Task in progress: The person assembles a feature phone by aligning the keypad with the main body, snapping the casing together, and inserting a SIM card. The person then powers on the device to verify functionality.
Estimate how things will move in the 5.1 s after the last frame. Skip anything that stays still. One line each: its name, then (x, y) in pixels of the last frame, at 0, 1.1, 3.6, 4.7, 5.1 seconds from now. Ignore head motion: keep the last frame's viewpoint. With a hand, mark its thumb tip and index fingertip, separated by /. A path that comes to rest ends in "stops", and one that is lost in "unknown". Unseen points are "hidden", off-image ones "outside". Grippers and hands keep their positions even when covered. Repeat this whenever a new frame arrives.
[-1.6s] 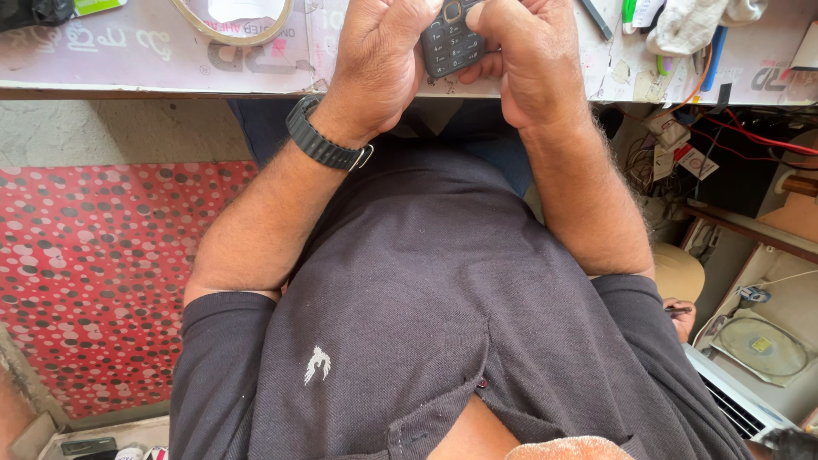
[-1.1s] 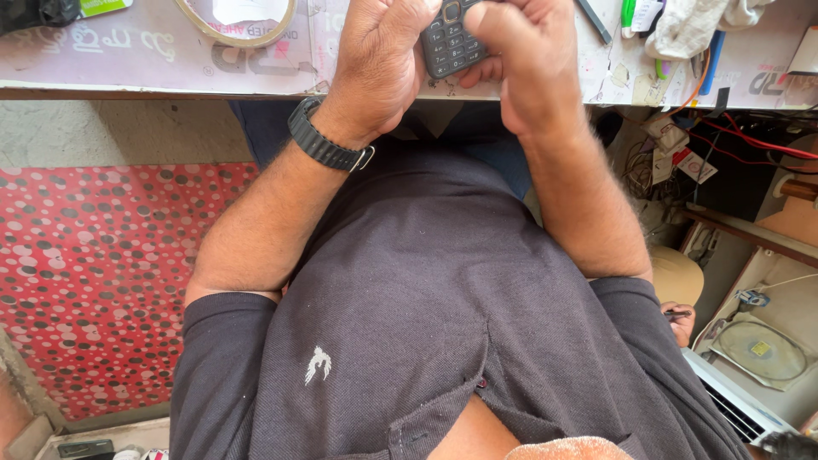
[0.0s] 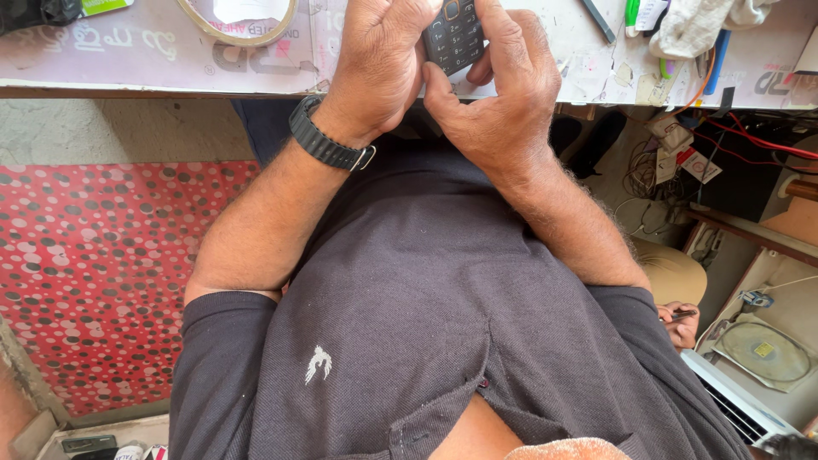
black feature phone: (454, 34) (456, 43) (459, 48) (451, 53) (454, 56)
left hand: outside/(440, 11) (439, 1)/(453, 11) outside outside/(430, 8) (422, 6)/(436, 19)
right hand: (433, 64)/outside outside/(484, 13) unknown

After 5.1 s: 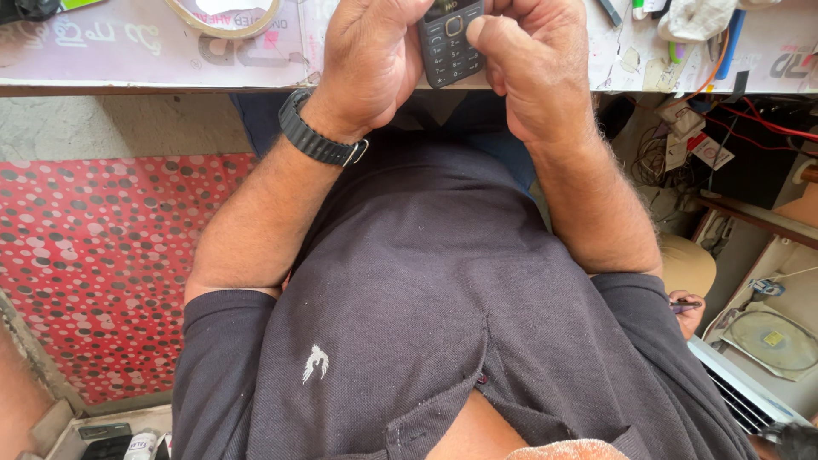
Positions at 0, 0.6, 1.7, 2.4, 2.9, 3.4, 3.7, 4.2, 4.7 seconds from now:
black feature phone: (452, 43) (450, 32) (497, 27) (497, 29) (470, 47) (468, 38) (456, 40) (428, 25) (475, 9)
left hand: outside/(433, 4) outside (453, 50)/(456, 8) (454, 16)/outside (464, 26)/(458, 10) outside/(460, 1) outside outside unknown
right hand: (479, 28)/(471, 23) (448, 72)/(486, 11) (520, 48)/(538, 3) (471, 68)/(522, 30) (501, 27)/(496, 31) (517, 24)/(496, 6) (465, 41)/(480, 5) (422, 170)/(512, 5) (470, 34)/outside

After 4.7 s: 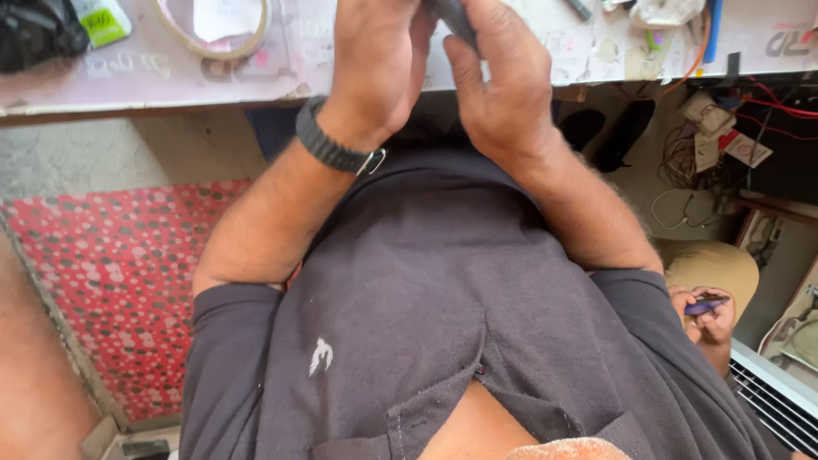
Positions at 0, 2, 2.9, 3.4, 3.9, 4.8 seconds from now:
black feature phone: (452, 18) hidden (429, 18) (424, 28) (432, 35) hidden
red phone battery: hidden hidden (431, 9) (431, 16) (431, 36) (426, 65)
right hand: (450, 42)/outside (426, 73)/outside (459, 71)/outside (395, 101)/outside (429, 75)/(457, 5) (453, 70)/(472, 69)

